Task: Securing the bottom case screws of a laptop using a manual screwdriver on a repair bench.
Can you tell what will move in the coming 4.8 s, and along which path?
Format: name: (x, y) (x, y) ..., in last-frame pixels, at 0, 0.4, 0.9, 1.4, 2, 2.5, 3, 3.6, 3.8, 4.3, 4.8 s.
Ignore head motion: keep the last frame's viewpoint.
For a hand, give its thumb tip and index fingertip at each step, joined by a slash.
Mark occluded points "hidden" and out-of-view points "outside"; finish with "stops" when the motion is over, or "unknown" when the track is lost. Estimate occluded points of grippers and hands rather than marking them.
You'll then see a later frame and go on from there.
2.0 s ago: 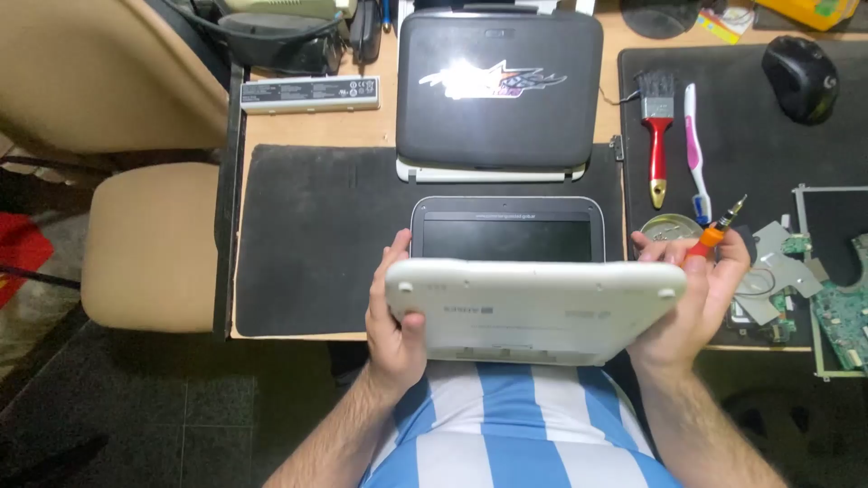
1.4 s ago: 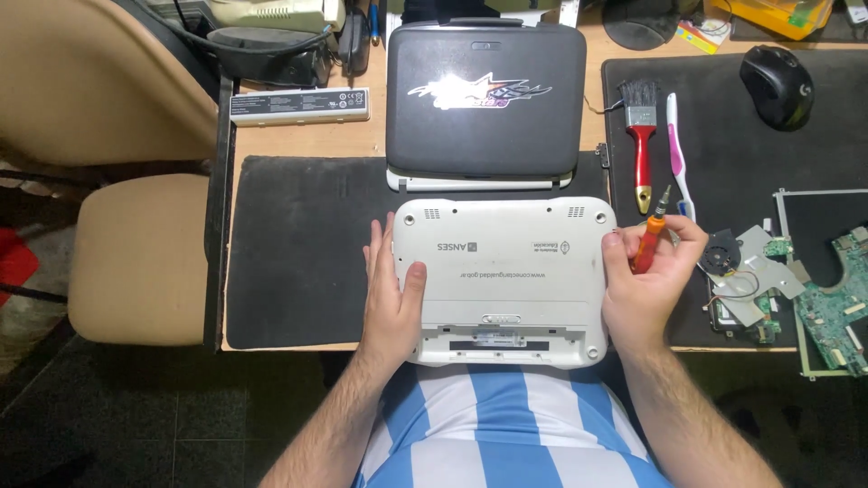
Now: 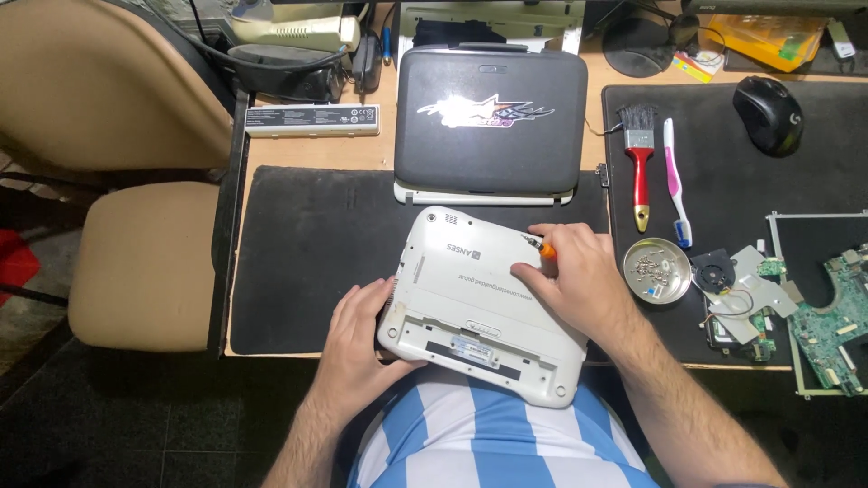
white laptop: (488, 306) (492, 301) (473, 266) (467, 286) (488, 314) (489, 316) (488, 315) (492, 300) (488, 300) (499, 305) (499, 307)
orange screwdriver: (545, 249) (571, 233) (585, 287) (624, 281) (612, 310) (608, 310) (607, 320) (612, 317) (613, 326) (656, 328) (656, 313)
left hand: (428, 361)/(388, 283) (419, 359)/(366, 272) (408, 266)/(394, 224) (446, 224)/(468, 196) (511, 238)/(496, 254) (497, 260)/(504, 241) (450, 311)/(449, 279) (447, 290)/(450, 258) (452, 300)/(451, 262) (454, 303)/(452, 267) (452, 304)/(452, 271)
right hand: (515, 271)/(532, 233) (530, 273)/(548, 249) (534, 288)/(571, 292) (585, 279)/(611, 282) (564, 329)/(597, 324) (567, 331)/(591, 313) (570, 334)/(594, 312) (571, 329)/(595, 304) (572, 335)/(596, 307) (614, 325)/(630, 328) (639, 308)/(641, 302)

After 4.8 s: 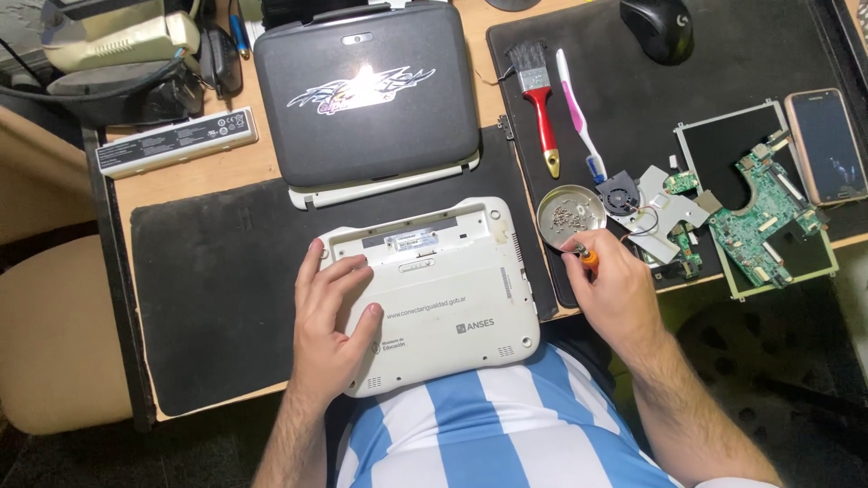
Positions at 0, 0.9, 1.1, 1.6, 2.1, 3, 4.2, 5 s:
orange screwdriver: (587, 256) (626, 233) (616, 228) (604, 226) (603, 224) (611, 217) (632, 219) (625, 219)
left hand: (375, 307)/(369, 271) (374, 308)/(366, 274) (373, 307)/(366, 273) (374, 307)/(366, 273) (374, 307)/(366, 273) (375, 307)/(367, 273) (550, 237)/(534, 216) (556, 226)/(553, 219)
right hand: (571, 256)/(571, 249) (600, 224)/(611, 214) (592, 218)/(598, 211) (587, 218)/(606, 211) (586, 218)/(604, 209) (594, 212)/(612, 199) (625, 216)/(652, 192) (617, 217)/(639, 196)

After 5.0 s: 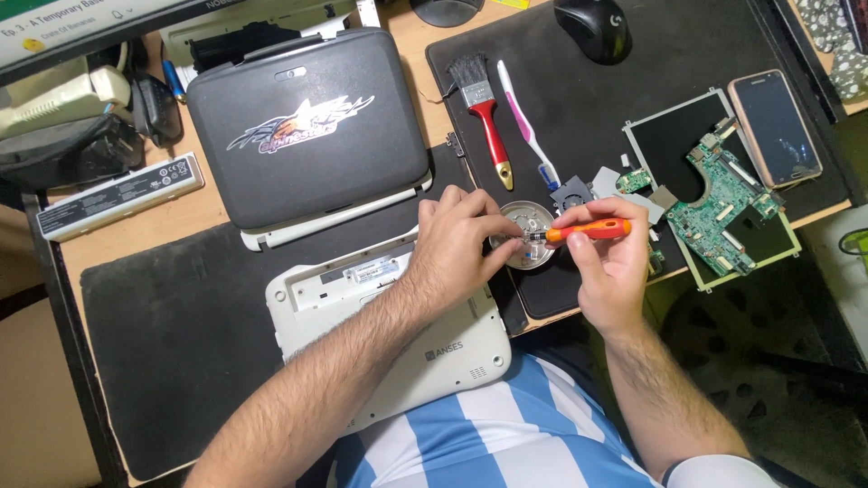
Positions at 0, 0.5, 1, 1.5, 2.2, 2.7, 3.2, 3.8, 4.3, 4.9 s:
white laptop: (389, 327) (389, 327) (389, 327) (389, 327) (374, 335) (376, 335) (380, 336) stops
orange screwdriver: (585, 232) (584, 237) (583, 238) (520, 242) (424, 241) (425, 239) (401, 246) (393, 250) (389, 252) hidden
left hand: (519, 245)/(515, 238) (518, 248)/(511, 240) (520, 250)/(509, 241) (365, 208)/(372, 204) (395, 273)/(386, 263) (403, 279)/(392, 257) (406, 286)/(392, 255) stops
right hand: (577, 231)/(596, 208) (576, 236)/(598, 212) (577, 237)/(596, 213) (508, 242)/(526, 218) (413, 242)/(425, 217) (416, 243)/(422, 216) (406, 251)/(395, 239) (407, 242)/(413, 238) (409, 250)/(406, 238) (407, 252)/(404, 242)

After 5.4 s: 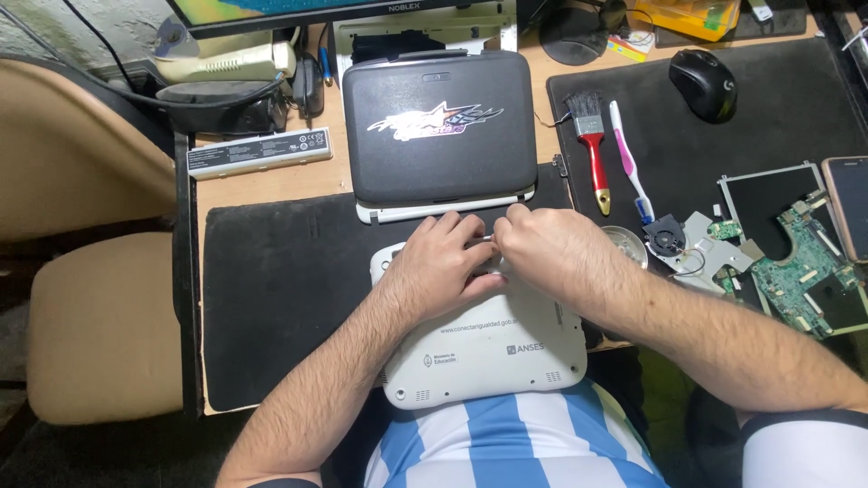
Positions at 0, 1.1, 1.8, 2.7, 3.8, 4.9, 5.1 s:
orange screwdriver: hidden (599, 264) (663, 263) (664, 262) (491, 245) stops
left hand: (506, 280)/(491, 252) (503, 277)/(497, 246) (525, 271)/(512, 244) (453, 237)/(459, 237) (433, 269)/(426, 265) (459, 292)/(440, 255) (458, 293)/(438, 259)
right hand: (520, 244)/(519, 236) (580, 264)/(576, 254) (643, 245)/(663, 252) (645, 247)/(662, 249) (486, 249)/(489, 234) (485, 249)/(484, 238) (486, 250)/(485, 239)

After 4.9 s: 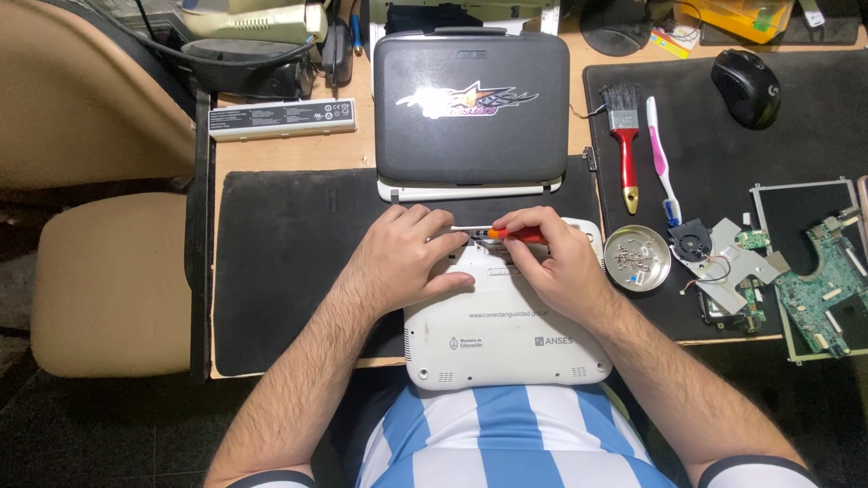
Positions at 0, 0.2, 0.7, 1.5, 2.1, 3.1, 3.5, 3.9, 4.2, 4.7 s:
orange screwdriver: (513, 235) (513, 236) (509, 237) (464, 232) (456, 234) (459, 230) stops
right hand: (508, 239)/(508, 227) (509, 240)/(510, 229) (506, 242)/(505, 231) (460, 230)/(452, 212) (455, 237)/(442, 217) (461, 231)/(455, 214) (465, 233)/(457, 215) (460, 233)/(458, 218) (466, 232)/(462, 215) (454, 240)/(455, 218)

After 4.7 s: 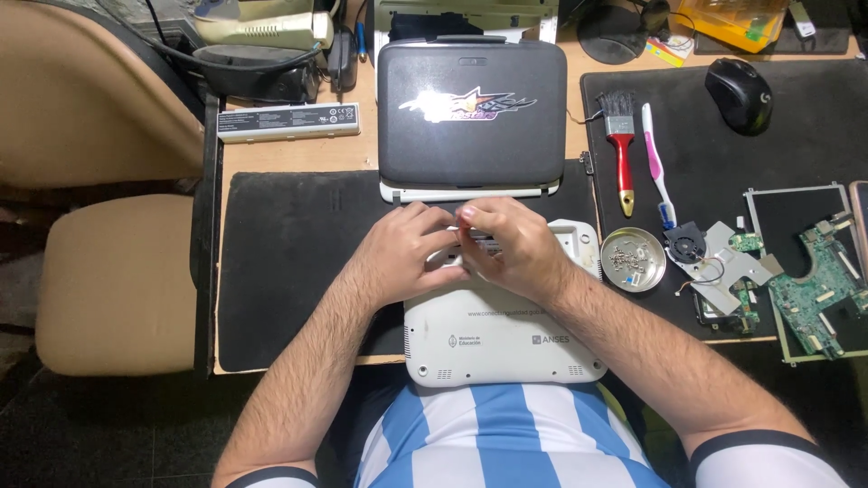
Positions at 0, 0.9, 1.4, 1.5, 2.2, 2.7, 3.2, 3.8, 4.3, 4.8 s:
orange screwdriver: (462, 228) (471, 235) (467, 225) (464, 226) (464, 228) (463, 225) (486, 242) (696, 284) (678, 252) (670, 250)
right hand: (455, 238)/(456, 216) (469, 234)/(468, 223) (462, 235)/(465, 214) (465, 233)/(462, 215) (462, 235)/(463, 219) (462, 234)/(465, 219) (485, 247)/(478, 229) (664, 277)/(732, 257) (659, 251)/(711, 234) (656, 247)/(698, 232)

